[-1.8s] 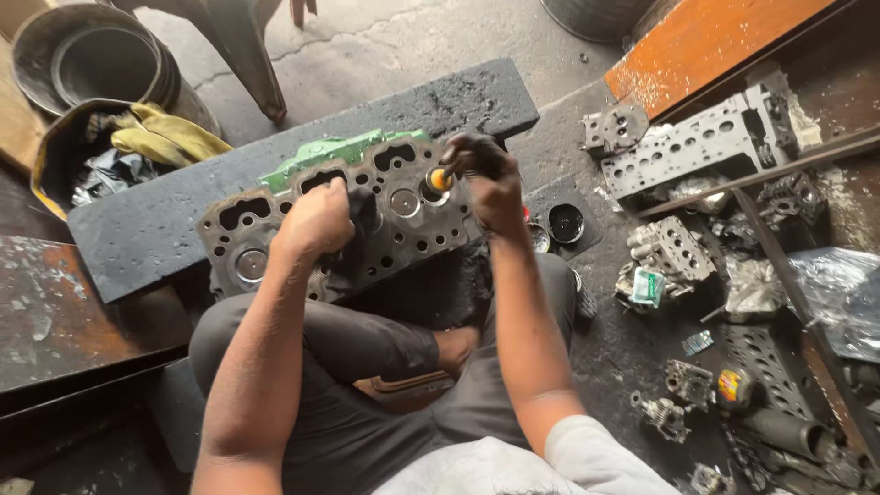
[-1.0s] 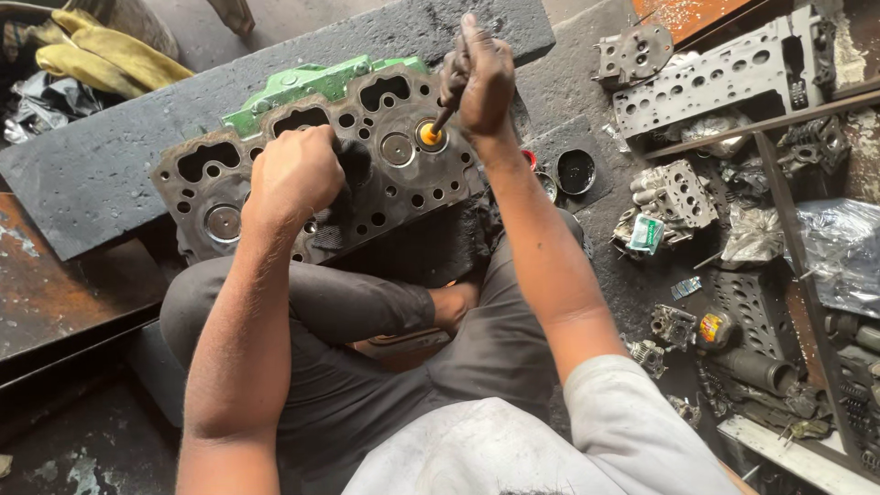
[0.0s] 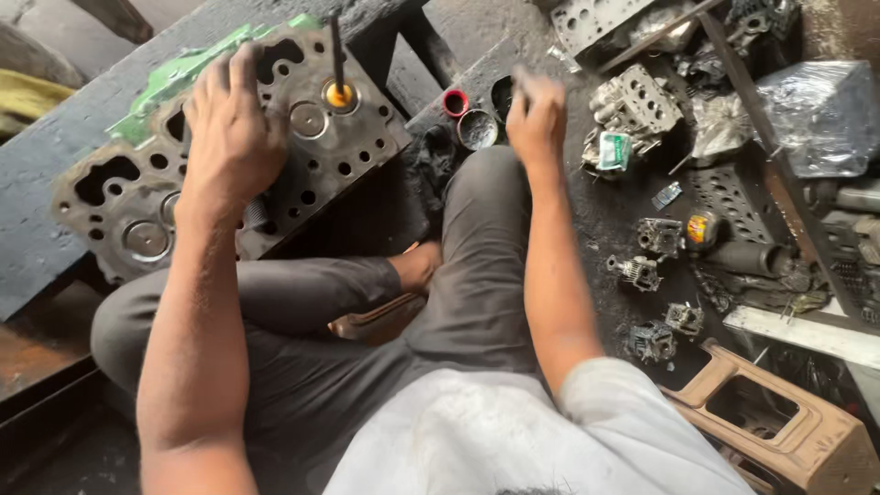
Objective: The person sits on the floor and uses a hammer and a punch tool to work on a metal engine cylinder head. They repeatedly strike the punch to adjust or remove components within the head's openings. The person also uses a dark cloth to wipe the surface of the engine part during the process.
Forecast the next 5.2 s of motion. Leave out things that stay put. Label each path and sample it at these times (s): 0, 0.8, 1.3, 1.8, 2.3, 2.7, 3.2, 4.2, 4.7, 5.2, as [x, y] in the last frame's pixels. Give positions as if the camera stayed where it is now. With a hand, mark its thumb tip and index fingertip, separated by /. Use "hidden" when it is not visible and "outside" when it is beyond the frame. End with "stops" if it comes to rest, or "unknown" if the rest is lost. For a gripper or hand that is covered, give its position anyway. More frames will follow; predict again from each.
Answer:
valve lapping stick with orange suction cup: [337, 62] hidden hidden hidden hidden hidden hidden hidden hidden [353, 94]
dark cloth: [259, 186] [227, 145] stops
left hand: [285, 107]/[254, 52] [365, 30]/[348, 34] [350, 30]/[366, 15] [358, 34]/[349, 29] [360, 27]/[350, 26] [368, 31]/[349, 30] [379, 31]/[346, 21] [371, 41]/[353, 37] [377, 39]/[345, 30] [370, 35]/[339, 21]
right hand: [519, 89]/[509, 72] [478, 139]/[454, 104] [483, 141]/[455, 106] [486, 142]/[457, 106] [471, 117]/[449, 87] [397, 112]/[384, 99] [383, 126]/[368, 113] [382, 151]/[372, 105] [371, 154]/[366, 100] [365, 147]/[365, 101]

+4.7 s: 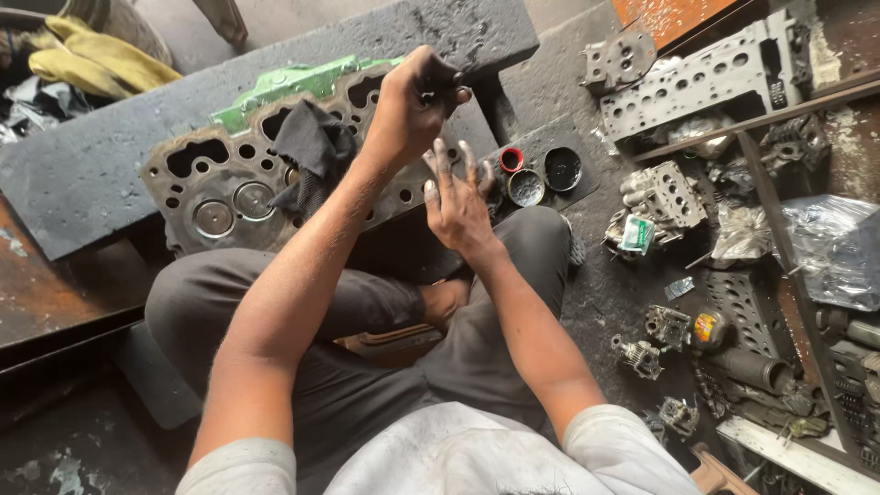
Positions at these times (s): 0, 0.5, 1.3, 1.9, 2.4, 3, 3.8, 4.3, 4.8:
valve lapping stick with orange suction cup: hidden [436, 134] hidden hidden [451, 116] [435, 118] [427, 116] [428, 113] [431, 108]
dark cloth: [312, 151] [312, 151] [314, 158] [312, 178] [340, 190] [340, 190] [339, 159] stops
left hand: [469, 94]/[445, 82] [465, 90]/[444, 73] [481, 99]/[442, 81] [461, 97]/[447, 90] [462, 89]/[448, 81] [420, 83]/[385, 52] [363, 185]/[329, 147] [363, 191]/[331, 153] [365, 194]/[333, 154]
right hand: [430, 187]/[439, 140] [426, 180]/[437, 140] [322, 192]/[316, 151] [332, 190]/[340, 177] [455, 121]/[454, 112] [434, 114]/[442, 69] [419, 115]/[434, 81] stops

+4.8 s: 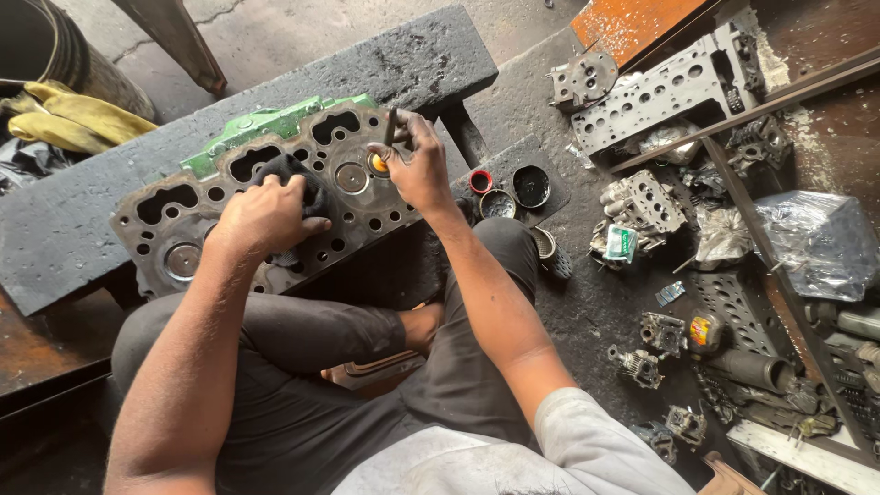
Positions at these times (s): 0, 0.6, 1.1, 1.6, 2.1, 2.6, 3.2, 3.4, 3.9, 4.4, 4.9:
valve lapping stick with orange suction cup: [386, 140] [387, 143] [388, 146] [388, 145] [388, 138] [387, 137] [388, 147] [390, 150] [399, 142] [397, 145] [392, 157]
left hand: [328, 225]/[295, 190] [330, 228]/[298, 195] [331, 227]/[299, 195] [331, 227]/[298, 196] [333, 228]/[301, 196] [332, 229]/[301, 195] [333, 229]/[299, 196] [335, 231]/[302, 196] [339, 232]/[307, 199] [342, 214]/[313, 199] [427, 323]/[406, 316]
right hand: [374, 148]/[388, 116] [377, 147]/[384, 114] [381, 148]/[384, 118] [383, 148]/[386, 120] [372, 148]/[386, 123] [373, 147]/[387, 121] [379, 146]/[391, 111] [365, 140]/[397, 104] [404, 58]/[396, 95] [400, 65]/[407, 108] [381, 86]/[396, 133]

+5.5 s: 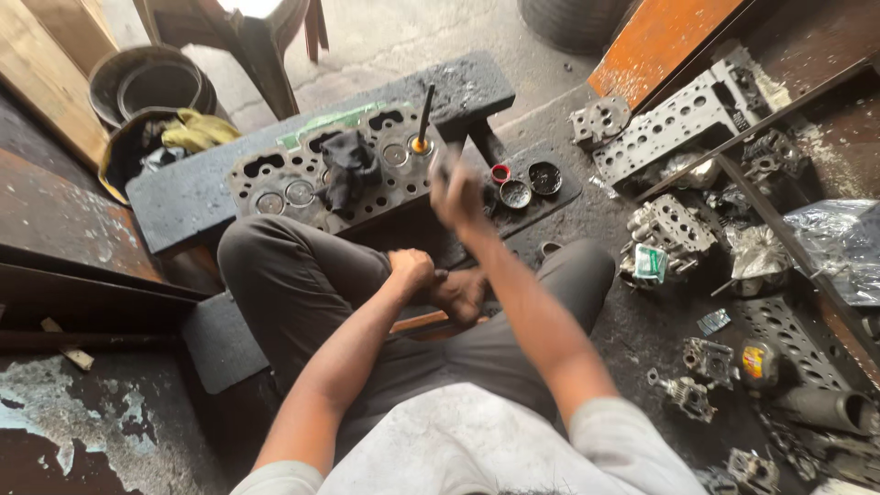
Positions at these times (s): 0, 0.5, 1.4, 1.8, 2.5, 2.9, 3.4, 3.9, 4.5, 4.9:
valve lapping stick with orange suction cup: [425, 118] [425, 118] [425, 118] [425, 118] [425, 118] [427, 117] [431, 114] [435, 111] [433, 113] [430, 91]
left hand: [447, 274]/[422, 263] [436, 283]/[420, 272] [464, 139]/[491, 183] [304, 96]/[314, 98] [425, 56]/[405, 41] [400, 46]/[444, 40] [417, 57]/[427, 51] [448, 97]/[414, 72] [447, 75]/[428, 70] [476, 133]/[437, 91]
right hand: [430, 160]/[435, 168] [428, 271]/[428, 276] [459, 293]/[460, 304] [453, 286]/[459, 290] [478, 40]/[457, 56] [435, 54]/[411, 54] [449, 37]/[437, 28] [427, 42]/[435, 33] [428, 62]/[451, 42] [444, 5]/outside

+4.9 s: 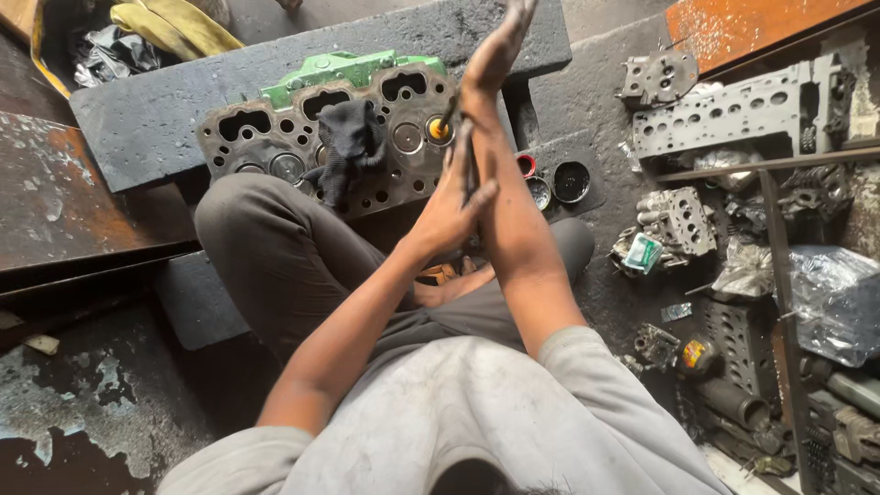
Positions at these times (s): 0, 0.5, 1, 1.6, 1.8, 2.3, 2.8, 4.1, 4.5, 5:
valve lapping stick with orange suction cup: [451, 113] [463, 106] [446, 116] [452, 112] [441, 105] [447, 97] [452, 107] [450, 106] [445, 108] [454, 94]
left hand: [491, 181]/[459, 118] outside outside [390, 1]/outside [391, 16]/[386, 1] [436, 70]/[431, 61] [449, 94]/[444, 82] [452, 100]/[463, 85] [466, 93]/[454, 88] [479, 108]/[457, 97]
right hand: outside [466, 102]/[464, 91] [445, 122]/[446, 110] [456, 129]/[450, 111] [436, 122]/[455, 115] [506, 236]/[515, 216] [515, 232]/[527, 204] [519, 222]/[524, 201] [503, 205]/[508, 169] [456, 185]/[456, 134]

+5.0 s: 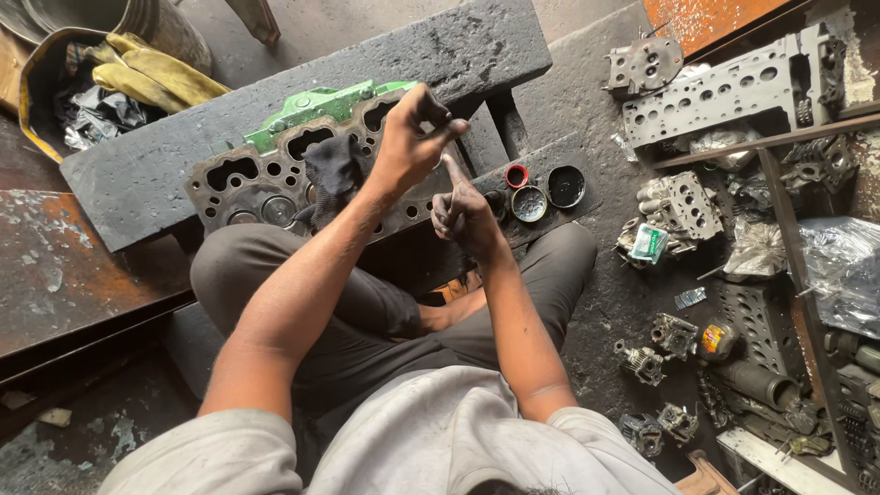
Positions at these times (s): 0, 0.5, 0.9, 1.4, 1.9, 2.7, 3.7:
left hand: [466, 132]/[443, 123] [454, 130]/[460, 116] [462, 134]/[444, 125] [457, 126]/[459, 115] [462, 135]/[453, 124] [468, 125]/[456, 116] [456, 132]/[460, 122]
right hand: [452, 210]/[447, 156] [445, 206]/[446, 151] [445, 206]/[456, 149] [444, 208]/[448, 153] [444, 202]/[455, 149] [456, 186]/[464, 138] [478, 178]/[469, 137]

